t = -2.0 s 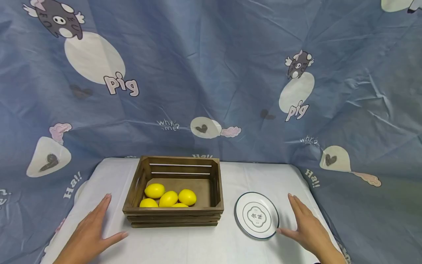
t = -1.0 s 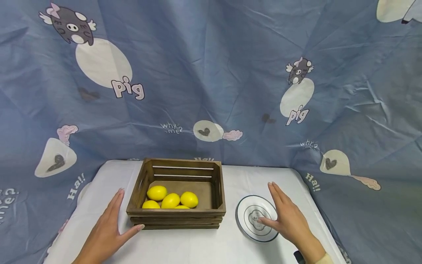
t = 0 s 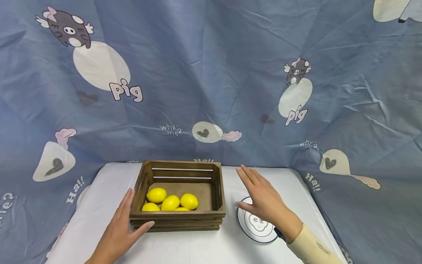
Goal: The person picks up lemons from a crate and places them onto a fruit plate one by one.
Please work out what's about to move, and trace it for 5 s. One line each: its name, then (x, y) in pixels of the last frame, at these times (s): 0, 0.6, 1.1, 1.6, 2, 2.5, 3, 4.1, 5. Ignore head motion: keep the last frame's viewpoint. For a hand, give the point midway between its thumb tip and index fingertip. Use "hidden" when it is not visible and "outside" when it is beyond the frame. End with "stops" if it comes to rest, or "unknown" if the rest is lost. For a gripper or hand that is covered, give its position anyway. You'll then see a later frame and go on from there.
left hand: (139, 204) (138, 200) (133, 196) (132, 196) stops
right hand: (233, 186) (210, 180) (197, 178) (185, 174) (176, 182) (177, 192) (182, 200) stops

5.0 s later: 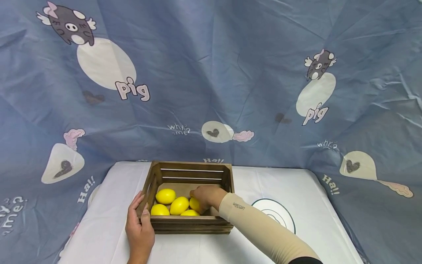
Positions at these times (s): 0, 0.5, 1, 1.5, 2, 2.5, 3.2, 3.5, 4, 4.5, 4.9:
yellow lemon: (196, 205) (198, 206) (197, 206) (196, 203) (194, 203) (194, 202) (194, 193) (195, 191) (195, 189) (192, 184) (191, 183)
right hand: (193, 205) (195, 207) (193, 206) (191, 204) (189, 205) (189, 204) (188, 195) (188, 193) (190, 189) (187, 185) (185, 184)

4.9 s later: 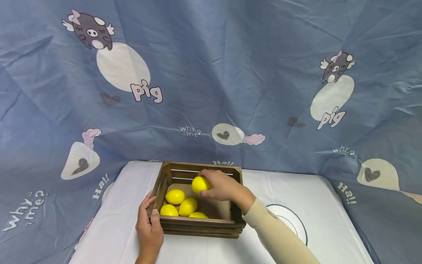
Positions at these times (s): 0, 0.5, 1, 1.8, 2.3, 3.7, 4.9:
yellow lemon: (200, 185) (200, 186) (203, 189) (217, 196) (233, 204) (282, 228) (283, 235)
right hand: (194, 185) (194, 186) (197, 190) (211, 197) (226, 204) (275, 226) (277, 232)

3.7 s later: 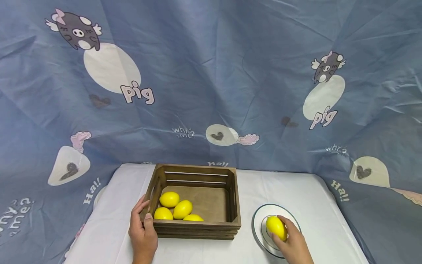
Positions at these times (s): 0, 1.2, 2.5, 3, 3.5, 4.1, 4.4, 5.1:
right hand: (270, 225) (272, 232) (281, 228) (279, 220) (271, 205) (244, 190) (229, 188) (200, 188)

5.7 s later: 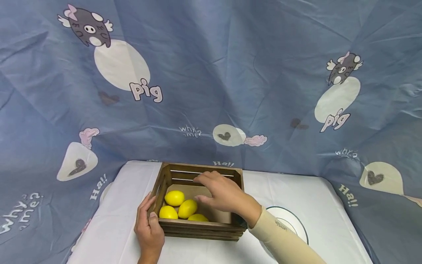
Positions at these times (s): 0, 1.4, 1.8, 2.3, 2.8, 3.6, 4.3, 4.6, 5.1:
yellow lemon: (188, 209) (188, 208) (187, 209) (189, 212) (194, 214) (196, 218) stops
yellow lemon: (198, 218) (198, 218) (195, 218) (205, 219) (216, 220) stops
right hand: (191, 190) (192, 208) (187, 209) (186, 213) (190, 214) (194, 217) stops

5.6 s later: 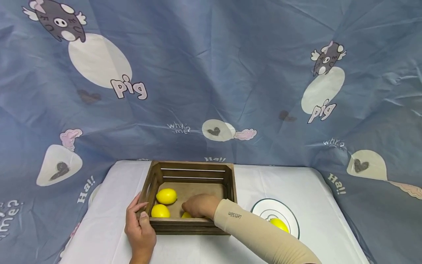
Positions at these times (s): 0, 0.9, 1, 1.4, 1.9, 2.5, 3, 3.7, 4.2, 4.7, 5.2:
yellow lemon: (187, 216) (182, 212) (182, 211) stops
right hand: (187, 214) (182, 210) stops

